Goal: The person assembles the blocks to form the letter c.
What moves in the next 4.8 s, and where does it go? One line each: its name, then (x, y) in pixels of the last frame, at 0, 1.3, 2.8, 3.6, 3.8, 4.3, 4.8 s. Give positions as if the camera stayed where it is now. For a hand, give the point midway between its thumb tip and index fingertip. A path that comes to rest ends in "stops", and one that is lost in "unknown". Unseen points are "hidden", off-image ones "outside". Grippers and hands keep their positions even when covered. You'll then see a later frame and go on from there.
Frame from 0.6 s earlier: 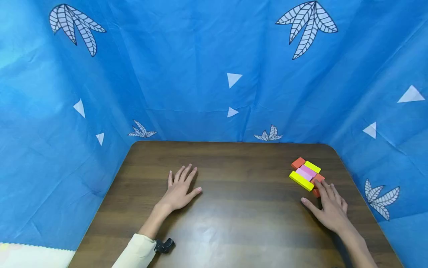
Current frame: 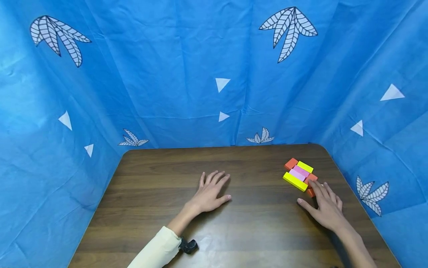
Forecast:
yellow block: (295, 182) (295, 182) (298, 183) (292, 184) (288, 185) (265, 180) (245, 180)
orange block: (312, 178) (312, 178) (312, 182) (309, 184) (309, 185) (298, 180) (281, 176)
left hand: (230, 187) (296, 190) (300, 185) (294, 189) (291, 189) (267, 184) (247, 185)
right hand: (307, 191) (317, 178) (313, 182) (311, 187) (310, 187) (299, 182) (282, 178)

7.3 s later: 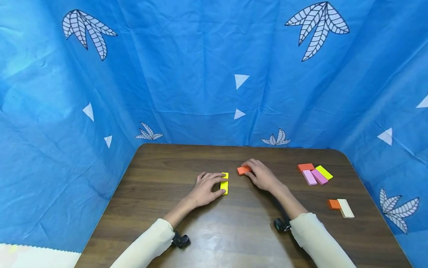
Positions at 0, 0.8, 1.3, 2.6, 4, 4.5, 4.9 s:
orange block: (244, 170) (232, 168) stops
right hand: (243, 171) (232, 169) (230, 168) (229, 167) (298, 165) (312, 173) (313, 176)

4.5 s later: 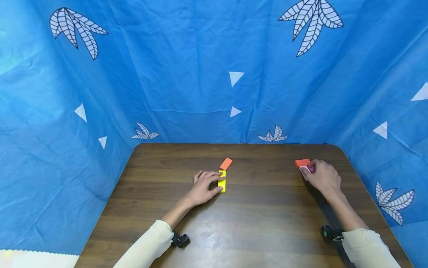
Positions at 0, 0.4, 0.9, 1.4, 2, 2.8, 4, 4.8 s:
light pink block: (305, 170) (306, 170) (305, 171) (305, 169) (300, 165) (285, 164) (264, 163) (253, 161)
right hand: (309, 170) (310, 172) (308, 176) (307, 170) (303, 167) (288, 167) (265, 164) (254, 161)

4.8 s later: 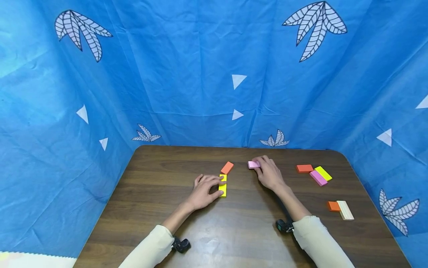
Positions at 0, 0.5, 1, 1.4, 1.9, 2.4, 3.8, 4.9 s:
light pink block: (254, 165) (247, 163) (241, 161) stops
right hand: (255, 165) (248, 163) (240, 162) (238, 160) (237, 160) (236, 161) (299, 165) (303, 167)

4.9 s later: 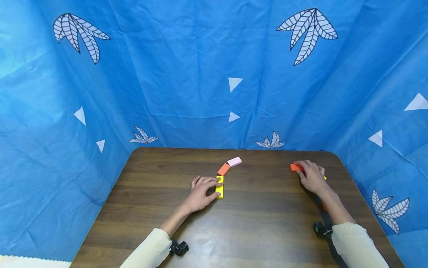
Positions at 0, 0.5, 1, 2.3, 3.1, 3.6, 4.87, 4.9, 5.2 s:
orange block: (297, 167) (288, 166) (284, 164) (266, 162) (254, 159) (250, 159) stops
right hand: (297, 168) (289, 167) (285, 165) (265, 162) (253, 160) (249, 159) (246, 159) (246, 159) (257, 161)

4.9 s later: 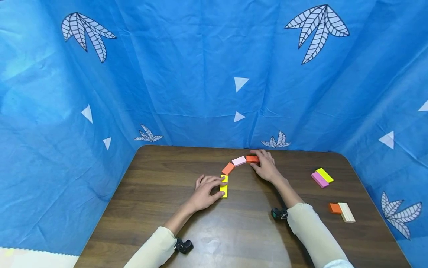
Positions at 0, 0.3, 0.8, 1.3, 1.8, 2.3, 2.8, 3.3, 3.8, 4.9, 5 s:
dark pink block: (320, 180) (320, 180) (320, 179) (320, 178) (318, 180) (313, 179) (300, 180) (287, 183) (272, 187) (245, 199) (243, 199)
right hand: (252, 159) (263, 161) (306, 173) (322, 180) (322, 183) (316, 183) (303, 183) (289, 186) (272, 190) (246, 203) (243, 204)

